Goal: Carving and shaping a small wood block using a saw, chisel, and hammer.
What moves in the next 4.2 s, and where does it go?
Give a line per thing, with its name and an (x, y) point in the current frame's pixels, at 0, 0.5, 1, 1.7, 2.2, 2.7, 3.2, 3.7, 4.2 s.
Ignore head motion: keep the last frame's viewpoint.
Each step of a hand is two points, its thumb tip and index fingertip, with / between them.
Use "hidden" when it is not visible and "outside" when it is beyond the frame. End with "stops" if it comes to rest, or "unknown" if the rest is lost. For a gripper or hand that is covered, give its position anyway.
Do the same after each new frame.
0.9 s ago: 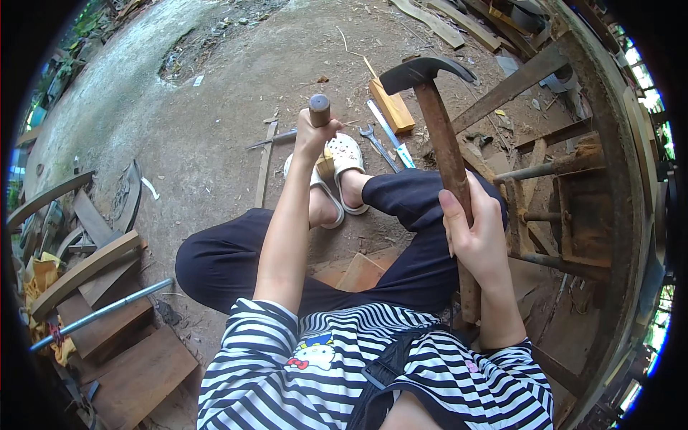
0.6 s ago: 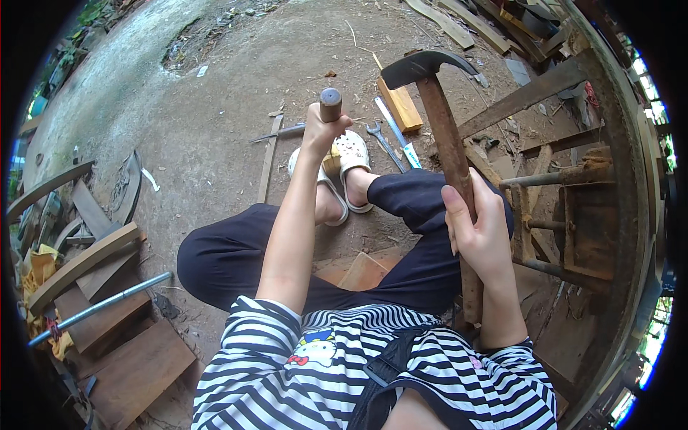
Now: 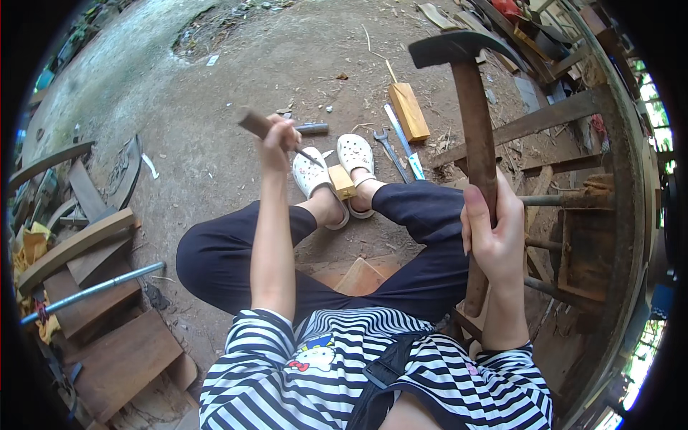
claw hammer with wooden handle: (478, 150) (428, 224) (397, 257) (374, 234) (376, 214) (375, 215) (378, 225) stops
chisel with round wooden handle: (275, 135) (316, 174) (328, 162) (320, 127) (323, 123) (327, 130) (322, 130) (326, 128) (329, 127)
small yellowish wood block: (341, 182) (341, 182) (351, 189) (340, 168) stops
left hand: (289, 122)/(284, 134) (339, 166)/(332, 174) (356, 161)/(346, 170) (347, 126)/(337, 134) (349, 123)/(339, 130) (354, 129)/(343, 137) (348, 132)/(337, 138) (352, 132)/(341, 138) (354, 131)/(342, 138)
right hand: (463, 189)/(464, 182) (420, 233)/(422, 240) (389, 255)/(395, 261) (361, 220)/(369, 224) (366, 200)/(372, 203) (364, 201)/(372, 204) (369, 209)/(376, 214) stops

